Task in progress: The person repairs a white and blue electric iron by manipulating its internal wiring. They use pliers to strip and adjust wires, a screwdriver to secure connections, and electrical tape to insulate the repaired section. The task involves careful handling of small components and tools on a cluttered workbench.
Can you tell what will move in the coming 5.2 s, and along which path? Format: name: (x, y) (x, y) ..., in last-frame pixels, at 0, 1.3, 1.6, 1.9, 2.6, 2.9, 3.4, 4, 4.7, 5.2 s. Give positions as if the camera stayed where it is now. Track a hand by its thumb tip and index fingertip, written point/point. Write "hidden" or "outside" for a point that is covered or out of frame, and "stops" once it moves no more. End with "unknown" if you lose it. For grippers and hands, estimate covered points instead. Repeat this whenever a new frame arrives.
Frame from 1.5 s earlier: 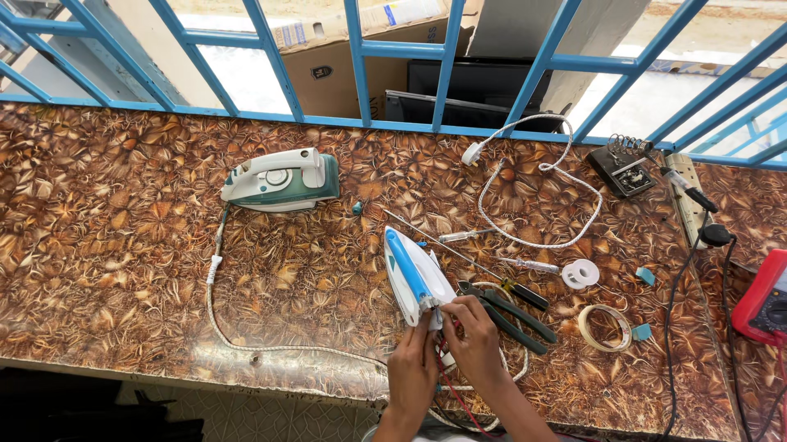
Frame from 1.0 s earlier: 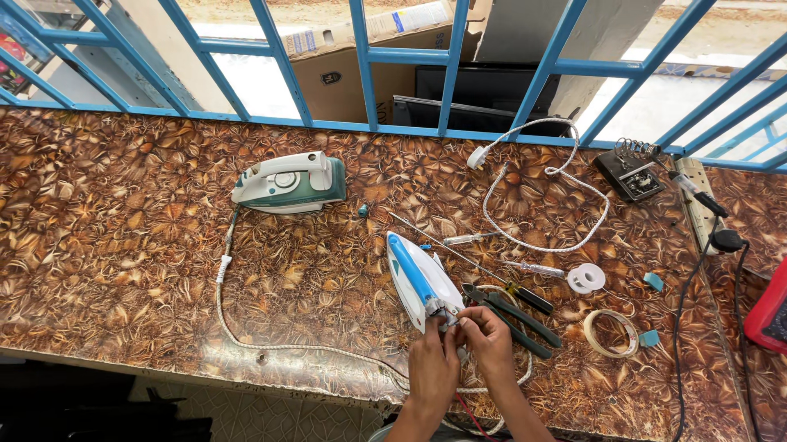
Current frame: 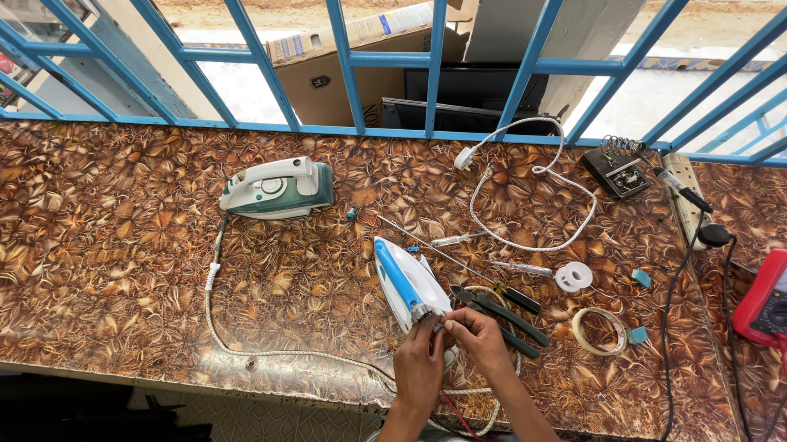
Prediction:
white and blue electric iron: (409, 285) (412, 285) (412, 285) (411, 286) (413, 289) (417, 292) (420, 291) (427, 293) (437, 288) (437, 288)
green-handled cutting pliers: (498, 316) (498, 316) (488, 313) (486, 306) (489, 320) (488, 332) (489, 338) (486, 341) (485, 355) (483, 357)
left hand: (443, 332)/(437, 314) (440, 331)/(440, 316) (439, 329)/(441, 317) (439, 332)/(440, 322) (437, 332)/(442, 328) (447, 333)/(451, 327) (451, 331)/(457, 326) (457, 327)/(466, 318) (464, 323)/(473, 322) (466, 324)/(474, 337)
right hand: (446, 322)/(442, 324) (482, 310)/(484, 292) (512, 326)/(517, 284) (497, 322)/(499, 292) (480, 331)/(491, 324) (501, 351)/(491, 315) (501, 361)/(494, 325) (496, 366)/(487, 331) (480, 376)/(476, 343) (466, 385)/(476, 345)

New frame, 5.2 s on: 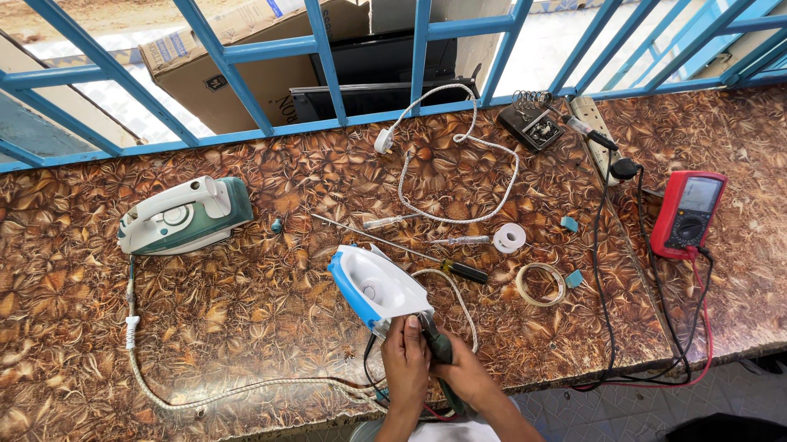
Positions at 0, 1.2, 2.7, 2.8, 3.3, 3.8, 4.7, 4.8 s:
green-handled cutting pliers: (438, 344) (472, 319) (486, 323) stops
left hand: (412, 319)/(424, 328) (397, 351)/(393, 337) (372, 358)/(364, 346) (360, 351)/(356, 342) (393, 356)/(388, 345) (409, 339)/(412, 315) (408, 329)/(410, 317) (410, 329)/(411, 317)
right hand: (430, 372)/(433, 328) (472, 339)/(475, 302) (412, 328)/(406, 319) (418, 324)/(417, 321) (421, 328)/(419, 331) (423, 328)/(420, 332) (417, 327)/(425, 325) (419, 327)/(423, 320)

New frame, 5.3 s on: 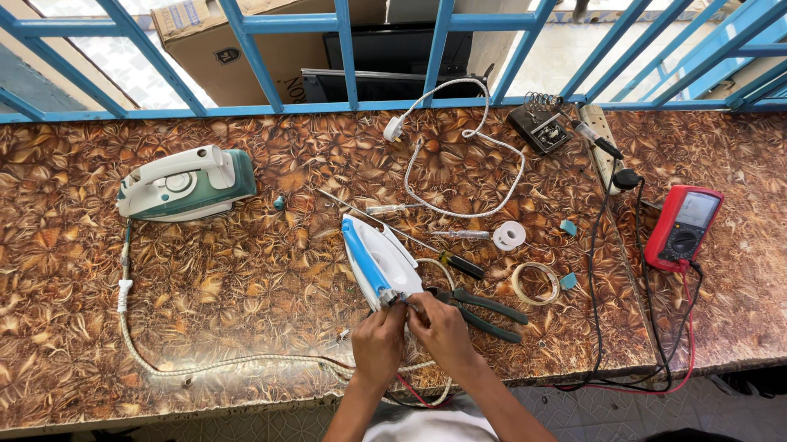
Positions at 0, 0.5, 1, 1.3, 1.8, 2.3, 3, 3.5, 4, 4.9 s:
white and blue electric iron: (380, 262) (382, 262) (354, 249) stops
long braided power cord with white strain relief: (184, 372) (184, 372) (184, 372) (184, 372) (184, 372) (184, 372) (184, 372) (184, 372) (184, 372) (199, 383)
left hand: (401, 314)/(403, 302) (408, 313)/(405, 303) (368, 298)/(367, 289) (370, 304)/(365, 293) (367, 300)/(365, 295) (368, 305)/(373, 305) (363, 297)/(375, 309) (369, 309)/(369, 309) (209, 298)/(230, 310) (156, 241)/(150, 235)
right hand: (408, 312)/(408, 304) (416, 314)/(413, 312) (432, 322)/(432, 319) (437, 302)/(429, 292) (399, 302)/(390, 291) (373, 296)/(367, 297) (371, 299)/(369, 299) (374, 302)/(365, 297) (401, 338)/(390, 323) (420, 353)/(410, 336)

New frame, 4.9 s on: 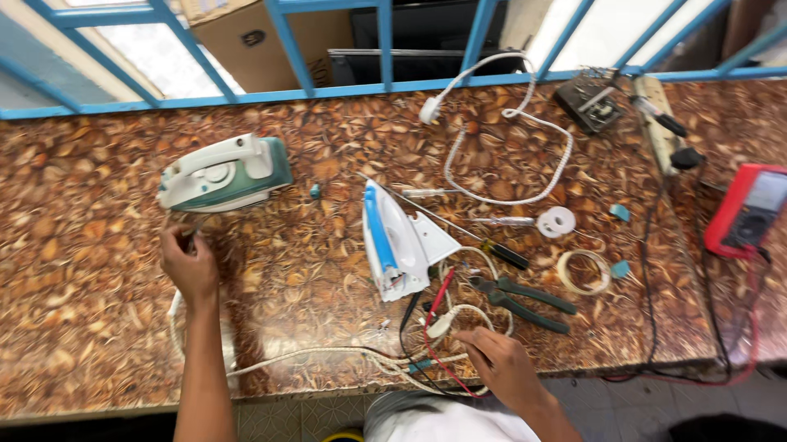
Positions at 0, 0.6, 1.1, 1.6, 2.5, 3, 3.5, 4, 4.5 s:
white solder wire spool: (556, 222) (558, 221) (447, 321) (373, 344) (369, 339) (371, 332) stops
black-handled soldering iron: (658, 117) (658, 117) (658, 117) (658, 117) (688, 177) (503, 342) (495, 352) (490, 357) (483, 358)
left hand: (196, 235)/(189, 229) (303, 299)/(312, 292) (476, 352)/(451, 300) (410, 337)/(399, 322) (394, 322)/(384, 325) (390, 315)/(383, 317) stops
right hand: (464, 348)/(453, 331) (551, 232)/(578, 196) (458, 334)/(445, 307) (646, 169)/(646, 166) (676, 154)/(679, 181) (484, 337)/(493, 325) (477, 346)/(486, 337) (473, 352)/(484, 343) (468, 354)/(476, 344)

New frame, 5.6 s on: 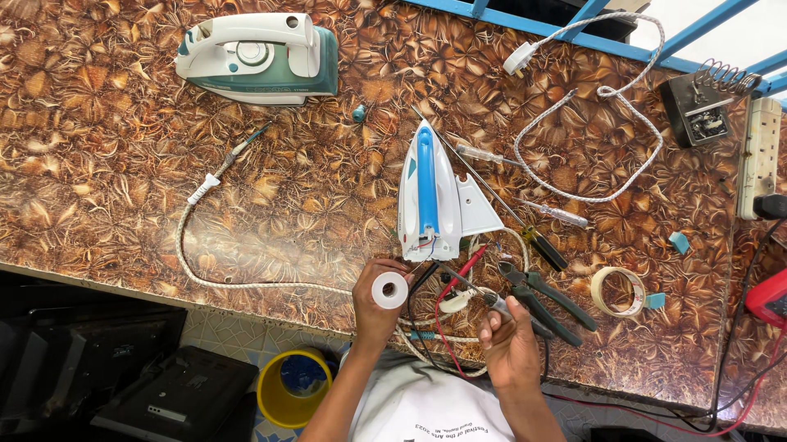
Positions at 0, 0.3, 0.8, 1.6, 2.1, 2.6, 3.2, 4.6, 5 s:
white solder wire spool: (390, 290) (391, 289) (385, 290) (345, 261) stops
black-handled soldering iron: (507, 309) (512, 309) (513, 336) (773, 251) outside outside stops
left hand: (413, 275)/(406, 276) (412, 275)/(405, 275) (410, 274)/(404, 276) (373, 272)/(340, 240) (402, 279)/(405, 284) (437, 265)/(431, 247) (429, 261)/(431, 255) (430, 267)/(429, 268) (417, 263)/(423, 282)
right hand: (510, 301)/(507, 318) (522, 308)/(515, 317) (503, 326)/(507, 318) (758, 238)/(774, 240) outside (685, 148)/(675, 147) (433, 261)/(428, 246) (437, 265)/(429, 261) (436, 263)/(428, 259)

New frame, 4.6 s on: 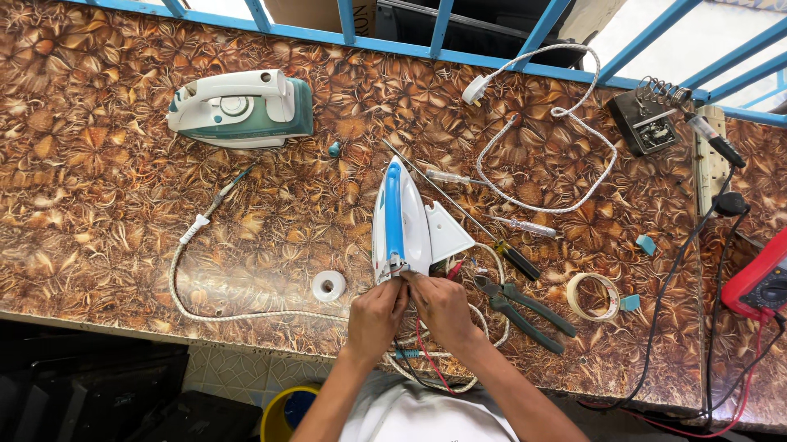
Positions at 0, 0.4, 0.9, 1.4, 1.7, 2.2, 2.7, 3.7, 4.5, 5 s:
white and blue electric iron: (401, 221) (401, 223) (397, 224) (395, 225) (395, 225) (396, 225) (393, 220) (381, 210) stops
left hand: (405, 287)/(405, 288) (389, 283)/(398, 301) (396, 287)/(405, 297) (396, 292)/(396, 295) (395, 285)/(404, 299) (389, 295)/(389, 292) (380, 275)/(382, 296) (335, 257)/(337, 255) (311, 240)/(317, 245) (324, 244)/(331, 256)
right hand: (410, 284)/(402, 281) (408, 282)/(400, 279) (406, 287)/(402, 287) (406, 289)/(401, 288) (404, 288)/(400, 287) (404, 288)/(395, 282) (385, 283)/(384, 277) (347, 257)/(345, 248) (337, 258)/(344, 244) (342, 266)/(344, 250)

